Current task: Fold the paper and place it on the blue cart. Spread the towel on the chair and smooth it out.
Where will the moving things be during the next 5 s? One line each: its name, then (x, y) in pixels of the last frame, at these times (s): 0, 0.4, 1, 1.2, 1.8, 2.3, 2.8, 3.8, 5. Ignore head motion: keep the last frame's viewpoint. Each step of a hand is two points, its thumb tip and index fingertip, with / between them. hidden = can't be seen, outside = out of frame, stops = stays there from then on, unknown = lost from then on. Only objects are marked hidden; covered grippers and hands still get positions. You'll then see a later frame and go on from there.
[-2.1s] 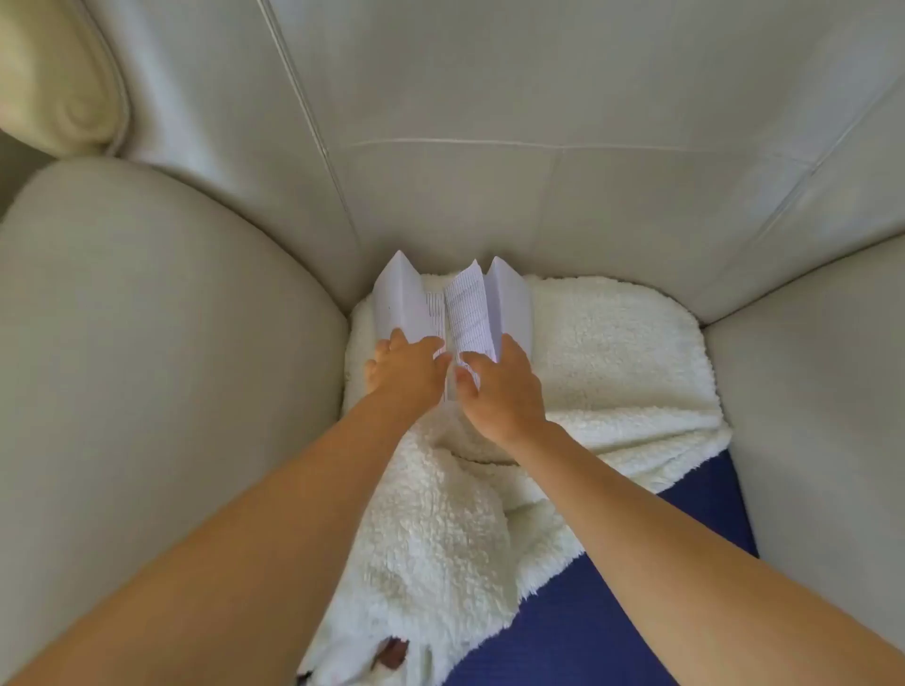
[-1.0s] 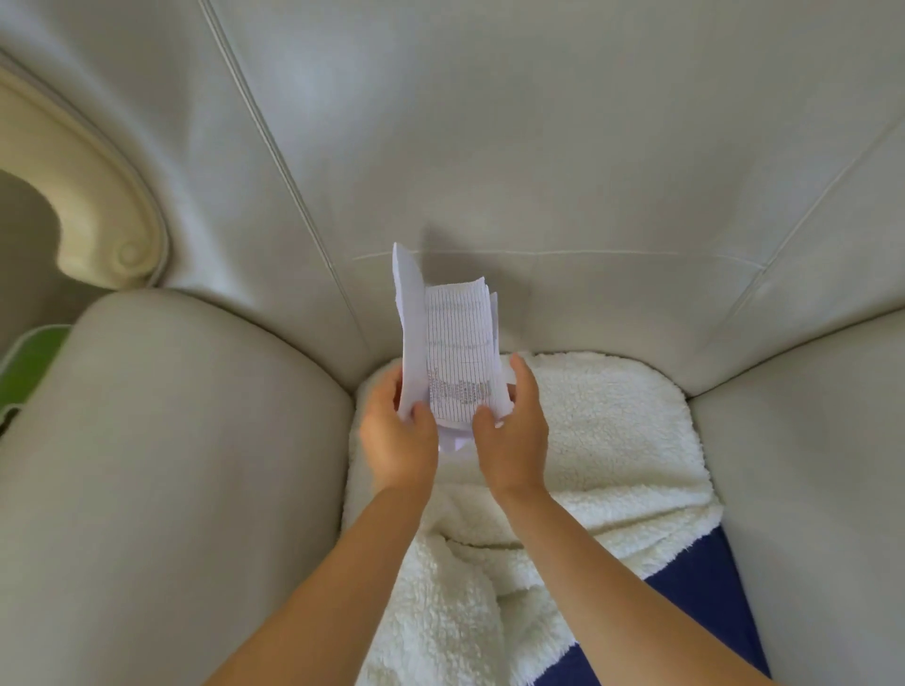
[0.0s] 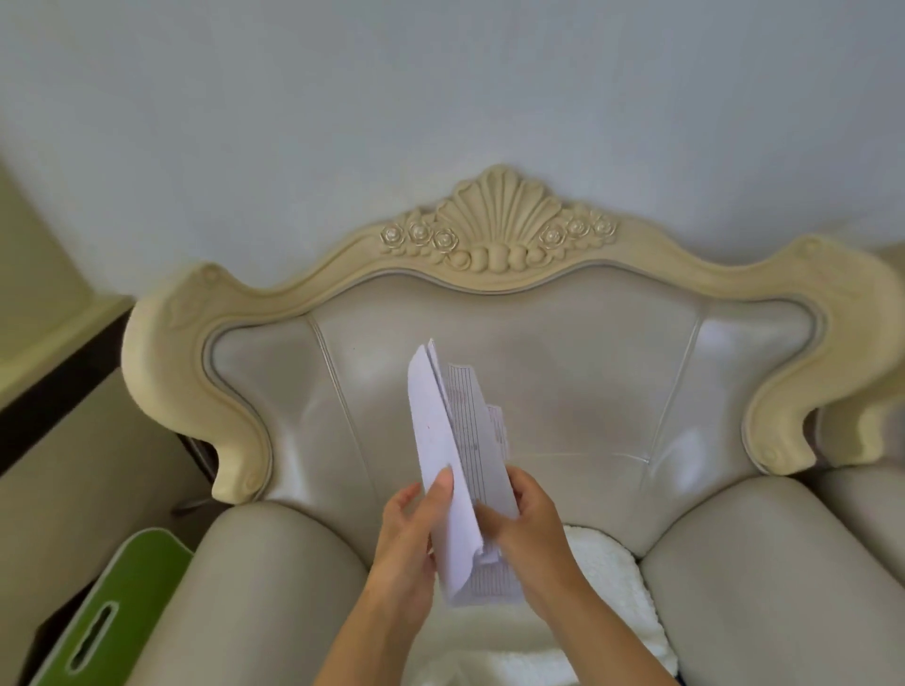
folded printed paper: (482, 453) (528, 377) (682, 196) (542, 281) (644, 394) outside hidden outside hidden
folded white paper: (443, 467) (457, 429) (444, 350) (412, 266) (546, 153) hidden hidden hidden hidden
left hand: (457, 474)/(445, 481) (477, 429)/(470, 422) (444, 344)/(431, 335) (469, 316)/(477, 326) (568, 337)/(565, 332) outside outside outside outside
right hand: (460, 503)/(471, 471) (514, 455)/(522, 421) (633, 305)/(654, 286) (549, 359)/(563, 317) (629, 393)/(630, 383) outside unknown

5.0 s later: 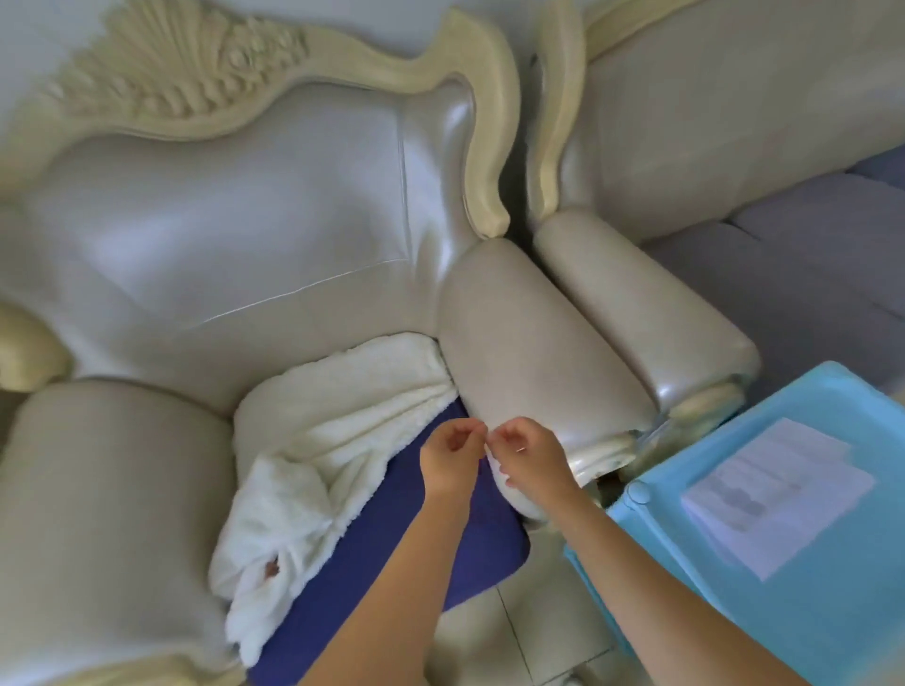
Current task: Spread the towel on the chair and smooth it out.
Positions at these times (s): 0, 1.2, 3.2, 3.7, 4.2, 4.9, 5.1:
white fluffy towel: (318, 453) (318, 453) (318, 495) (327, 486) (337, 452) (328, 463) (329, 475)
left hand: (477, 435)/(485, 430) (300, 453)/(293, 443) (290, 475)/(296, 477) (301, 449)/(285, 442) (350, 466)/(297, 442) (311, 460)/(301, 454) (297, 470)/(292, 484)
right hand: (491, 434)/(491, 443) (305, 451)/(300, 453) (311, 465)/(313, 486) unknown

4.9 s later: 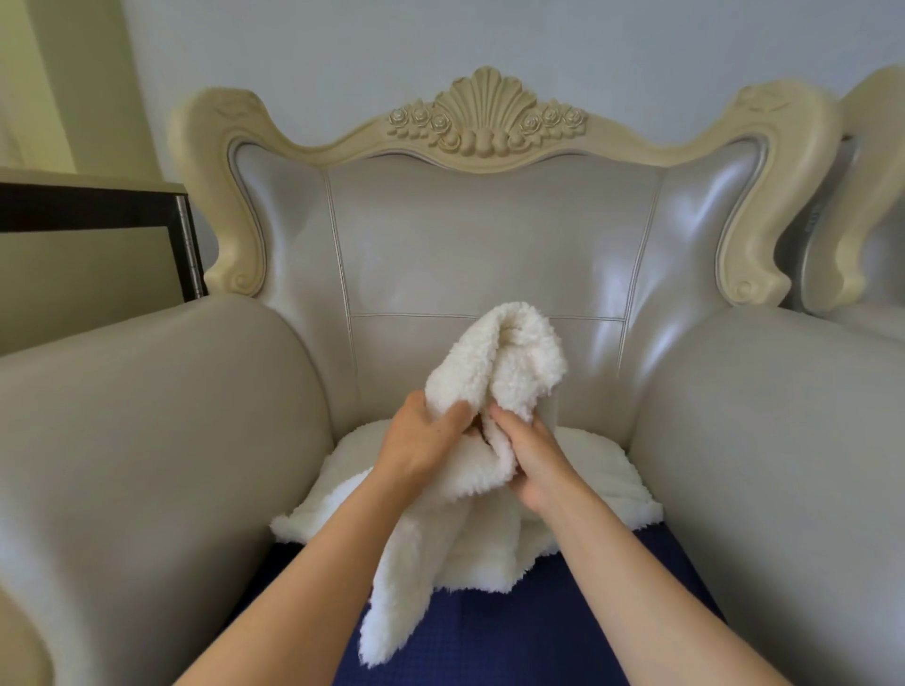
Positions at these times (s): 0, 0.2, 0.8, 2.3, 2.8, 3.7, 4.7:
white fluffy towel: (474, 460) (471, 474) (363, 518) (359, 603) (361, 676) (398, 636) (402, 643)
left hand: (472, 404)/(455, 404) (444, 412)/(425, 432) (304, 416)/(271, 471) outside/(233, 637) outside outside outside
right hand: (480, 402)/(486, 389) (510, 423)/(511, 398) (383, 442)/(398, 449) (205, 621)/(248, 498) outside (225, 668)/(208, 641) (196, 662)/(218, 624)

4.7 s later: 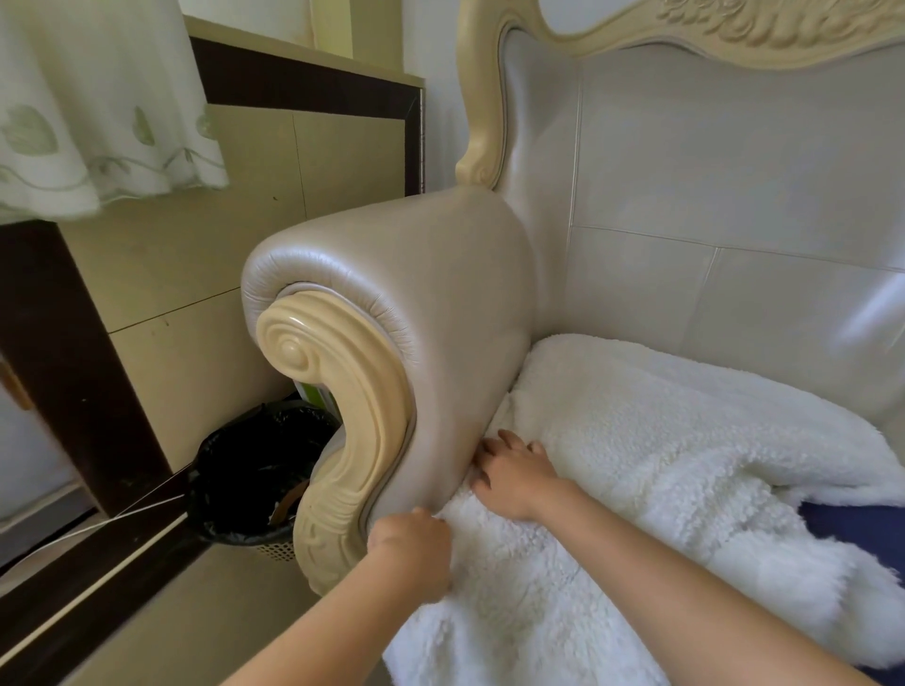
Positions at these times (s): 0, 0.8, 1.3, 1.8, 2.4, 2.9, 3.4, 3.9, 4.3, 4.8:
white fluffy towel: (658, 509) (634, 476) (631, 462) (624, 457) (657, 478) (638, 494) (657, 492) (655, 488) (621, 501) (622, 535)
left hand: (426, 568)/(430, 527) (519, 517)/(460, 490) (526, 504)/(489, 466) (526, 481)/(479, 453) (520, 485)/(479, 455) (760, 549)/(725, 534) (761, 580)/(762, 550) (776, 612)/(781, 560) (755, 615)/(776, 561) outside/(820, 653)
right hand: (475, 468)/(477, 450) (480, 449)/(482, 451) (484, 430)/(495, 427) (490, 423)/(490, 417) (538, 454)/(540, 433) (647, 447)/(657, 453) (717, 481)/(728, 454) (717, 503)/(740, 464) (723, 505)/(805, 503) outside/(861, 625)

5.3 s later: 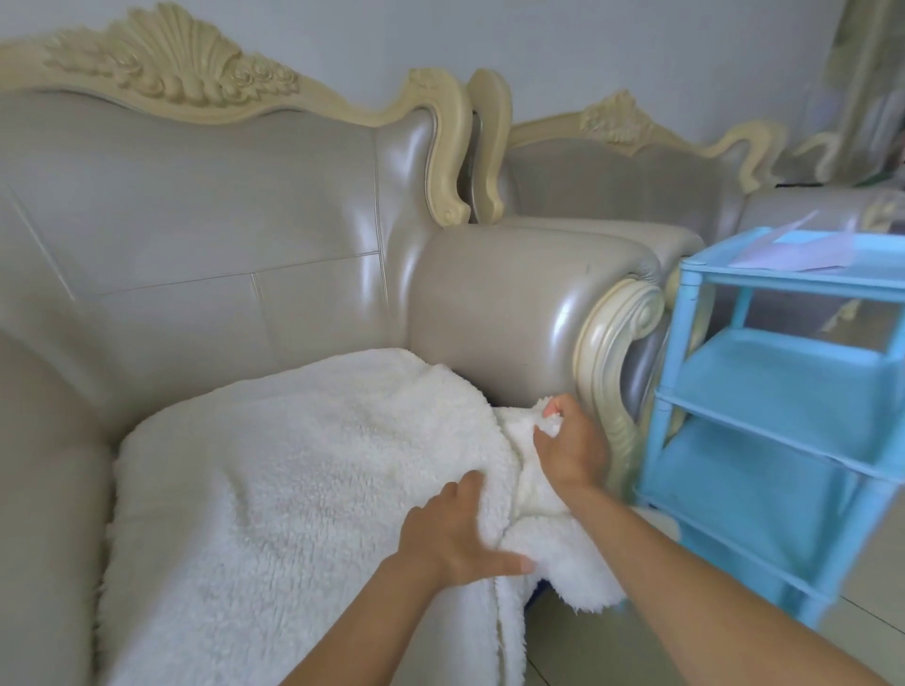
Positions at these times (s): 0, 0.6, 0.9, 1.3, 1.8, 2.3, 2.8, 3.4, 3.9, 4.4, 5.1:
white fluffy towel: (346, 516) (375, 507) (380, 504) (362, 495) (342, 516) (345, 516) (352, 513) (352, 512) (352, 511) (357, 508) (351, 495)
left hand: (535, 561)/(479, 468) (531, 525)/(502, 474) (520, 518)/(493, 468) (521, 524)/(493, 467) (516, 487)/(488, 472) (493, 465)/(477, 472) (497, 468)/(479, 473) (496, 470)/(480, 465) (472, 448)/(472, 448) (432, 438)/(416, 433) (430, 437)/(412, 430)
right hand: (545, 426)/(544, 416) (615, 469)/(596, 454) (611, 485)/(602, 470) (562, 447)/(552, 425) (509, 405)/(505, 403) (486, 402)/(485, 403) (484, 409)/(486, 392) (485, 408)/(484, 395) (445, 400)/(466, 393) (443, 403)/(454, 382) (426, 385)/(452, 381)

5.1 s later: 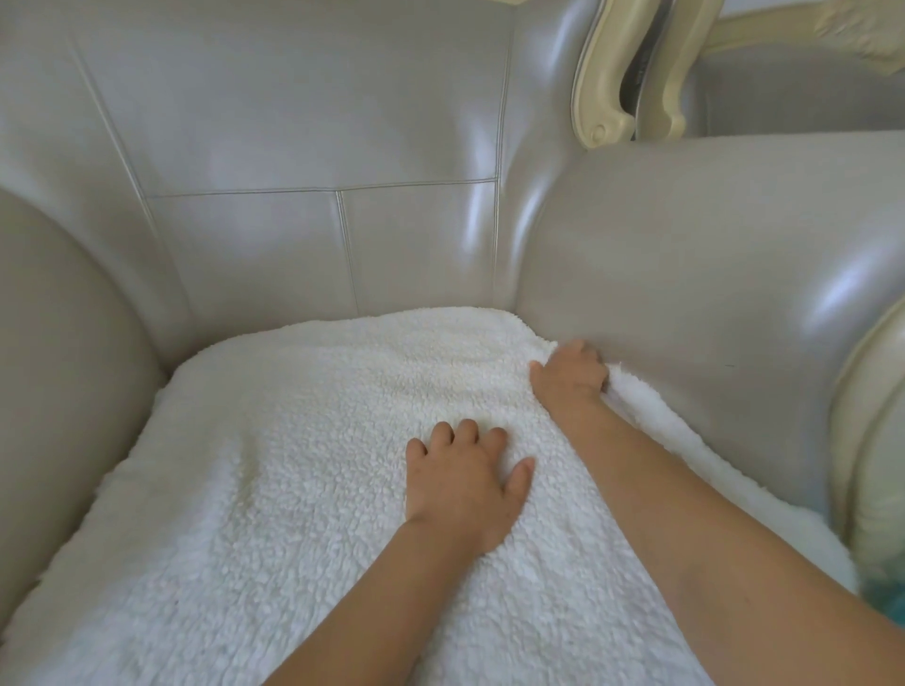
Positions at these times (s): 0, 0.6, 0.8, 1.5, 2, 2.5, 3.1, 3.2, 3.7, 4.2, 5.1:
white fluffy towel: (403, 502) (401, 498) (403, 503) (410, 520) (399, 525) (405, 501) (404, 523) (404, 521) (406, 521) (398, 532) (406, 538)
left hand: (529, 456)/(502, 433) (528, 456)/(500, 427) (526, 460)/(500, 429) (527, 460)/(502, 430) (564, 514)/(535, 460) (591, 537)/(563, 474) stops
right hand: (531, 366)/(568, 366) (510, 354)/(546, 365) (512, 357)/(549, 368) (596, 448)/(638, 414) (607, 441)/(664, 437) (601, 420)/(640, 429) (594, 406)/(616, 412) (597, 404)/(606, 407) (565, 385)/(604, 413) (594, 430)/(629, 421) (704, 482)/(711, 483)

